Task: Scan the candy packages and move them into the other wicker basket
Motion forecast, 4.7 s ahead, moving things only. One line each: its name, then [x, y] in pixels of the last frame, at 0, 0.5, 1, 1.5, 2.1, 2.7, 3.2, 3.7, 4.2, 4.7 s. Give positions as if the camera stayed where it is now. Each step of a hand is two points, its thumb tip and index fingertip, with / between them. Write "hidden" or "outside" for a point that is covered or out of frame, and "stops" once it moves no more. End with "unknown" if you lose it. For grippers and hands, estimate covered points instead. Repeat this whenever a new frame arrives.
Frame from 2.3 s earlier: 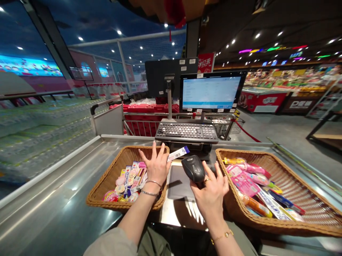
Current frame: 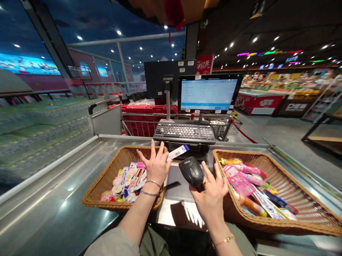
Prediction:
black handheld barcode scanner: [191, 171] [207, 170] [230, 173] [257, 177] [286, 184] [299, 188] [286, 184] [242, 171] [200, 163] [180, 158]
long white candy package with blue end: [176, 153] [184, 153] [195, 154] [205, 159] [221, 169] [240, 183] stops
left hand: [171, 158]/[170, 155] [180, 159]/[180, 155] [190, 160]/[190, 154] [202, 162]/[202, 156] [217, 164]/[219, 159] [223, 166]/[235, 156] [219, 167]/[218, 153] [201, 165]/[199, 150] [176, 164]/[173, 150] [151, 164]/[149, 153]
right hand: [194, 183]/[194, 176] [207, 181]/[209, 175] [226, 181]/[235, 171] [249, 184]/[266, 177] [276, 190]/[289, 191] [287, 191]/[299, 195] [274, 188]/[281, 192] [235, 179]/[248, 173] [198, 173]/[204, 164] [177, 167]/[181, 165]

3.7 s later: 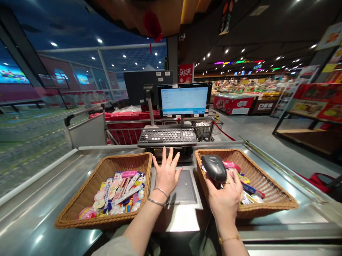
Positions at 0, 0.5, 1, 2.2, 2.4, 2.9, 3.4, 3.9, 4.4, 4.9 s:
black handheld barcode scanner: [214, 168] [180, 166] [161, 163] [150, 169] [150, 169] [151, 170] [152, 169] [153, 169] [154, 170] [155, 171]
pink and yellow lollipop package: [114, 186] [114, 186] [114, 186] [114, 186] [114, 186] [112, 187] [112, 183] [123, 174] [132, 168] [136, 167]
left hand: [182, 167]/[179, 154] [158, 169]/[156, 156] [135, 173]/[132, 161] [101, 191]/[109, 191] [102, 193]/[110, 193] [100, 196]/[105, 195] [114, 185]/[116, 180] [124, 176]/[125, 171] [133, 170]/[131, 166] [137, 169]/[135, 164]
right hand: [209, 176]/[219, 169] [178, 175]/[183, 166] [159, 172]/[163, 169] [148, 177]/[152, 175] [148, 176]/[152, 175] [150, 176]/[153, 175] [151, 177]/[154, 175] [153, 176]/[155, 175] [155, 177]/[156, 175] [156, 181]/[157, 177]

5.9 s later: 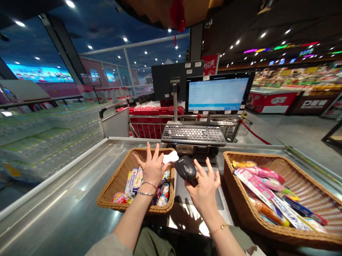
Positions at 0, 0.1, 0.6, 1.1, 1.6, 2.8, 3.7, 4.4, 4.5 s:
black handheld barcode scanner: [185, 169] [186, 169] [188, 168] [192, 168] [207, 167] [268, 173] [335, 189] [318, 183] [304, 181]
pink and yellow lollipop package: [168, 158] [169, 158] [170, 158] [173, 158] [185, 157] [225, 161] [256, 170] [265, 192] [265, 192]
left hand: [168, 162]/[166, 156] [169, 162]/[167, 156] [169, 161]/[167, 155] [174, 161]/[171, 155] [185, 161]/[182, 153] [224, 166]/[220, 156] [254, 173]/[253, 163] [243, 168]/[243, 154] [236, 166]/[235, 152]
right hand: [188, 179]/[188, 174] [189, 180]/[188, 174] [192, 179]/[191, 175] [195, 179]/[195, 174] [209, 178]/[209, 174] [264, 181]/[276, 173] [319, 191]/[330, 196] [308, 188]/[320, 192] unknown

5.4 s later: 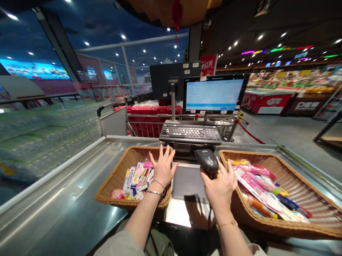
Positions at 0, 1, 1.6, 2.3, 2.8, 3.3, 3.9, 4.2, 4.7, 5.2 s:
black handheld barcode scanner: [206, 161] [190, 163] [192, 163] [194, 163] [194, 163] [196, 163] [196, 165] [196, 165] [194, 167] [194, 168]
long white candy package with blue end: [143, 187] [143, 187] [143, 187] [150, 179] [148, 167] [160, 158] [174, 155] [180, 152] [185, 151] [187, 151]
left hand: [177, 162]/[175, 151] [144, 187]/[142, 178] [148, 193]/[145, 181] [143, 182]/[139, 179] [139, 168]/[140, 167] [150, 160]/[151, 158] [163, 159]/[162, 157] [170, 156]/[169, 155] [175, 156]/[173, 155] [177, 155]/[175, 154]
right hand: [204, 169]/[211, 161] [188, 171]/[191, 168] [191, 171]/[193, 168] [193, 172]/[195, 168] [192, 171]/[195, 170] [195, 172]/[198, 170] [195, 175]/[198, 170] [197, 175]/[199, 173] [196, 178]/[197, 173] [197, 179]/[197, 174]

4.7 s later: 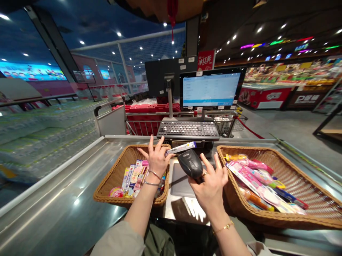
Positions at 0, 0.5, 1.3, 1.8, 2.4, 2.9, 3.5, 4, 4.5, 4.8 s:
black handheld barcode scanner: [190, 164] [190, 165] [190, 166] [199, 164] [230, 163] [273, 167] [337, 183] outside [269, 165] [227, 158]
long white candy package with blue end: [181, 148] [183, 148] [185, 147] [190, 146] [207, 146] [230, 150] [260, 159] [280, 194] stops
left hand: [172, 153]/[170, 152] [173, 152]/[172, 151] [176, 152]/[173, 151] [179, 151]/[177, 150] [198, 151]/[194, 150] [218, 154]/[215, 152] [244, 159]/[241, 158] [262, 168]/[250, 149] [222, 157]/[213, 142] [195, 156]/[188, 142]
right hand: [193, 174]/[194, 170] [193, 175]/[194, 171] [194, 176]/[194, 169] [199, 174]/[202, 167] [226, 171]/[235, 163] [261, 173]/[288, 167] [314, 183]/[332, 187] [325, 186]/[337, 192] [257, 170]/[272, 167] [221, 167]/[229, 161]

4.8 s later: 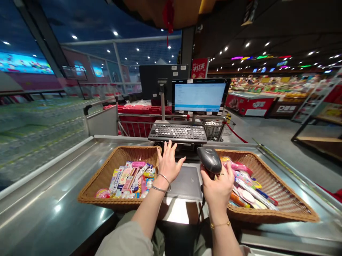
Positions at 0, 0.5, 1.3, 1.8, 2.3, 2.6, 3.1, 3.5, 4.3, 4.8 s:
black handheld barcode scanner: [209, 160] [179, 160] [168, 162] [169, 162] [170, 161] stops
pink and brown candy package: [130, 179] [130, 179] [130, 179] [130, 179] [130, 179] [130, 179] [132, 177] [135, 172] [141, 173] [141, 172]
left hand: [183, 157]/[177, 144] [149, 161]/[147, 151] [126, 176]/[131, 166] [133, 172]/[140, 170] [134, 172]/[140, 171] [135, 169]/[139, 171] [132, 167]/[135, 169] [131, 167]/[130, 165] [135, 180]/[136, 170] [135, 176]/[134, 170]
right hand: [204, 168]/[211, 162] [175, 168]/[182, 160] [165, 169]/[170, 163] [166, 168]/[171, 163] [167, 168]/[171, 164] [167, 168]/[171, 164] [167, 168]/[172, 163] [167, 169]/[172, 165] [169, 169]/[172, 165] [170, 169]/[173, 166]

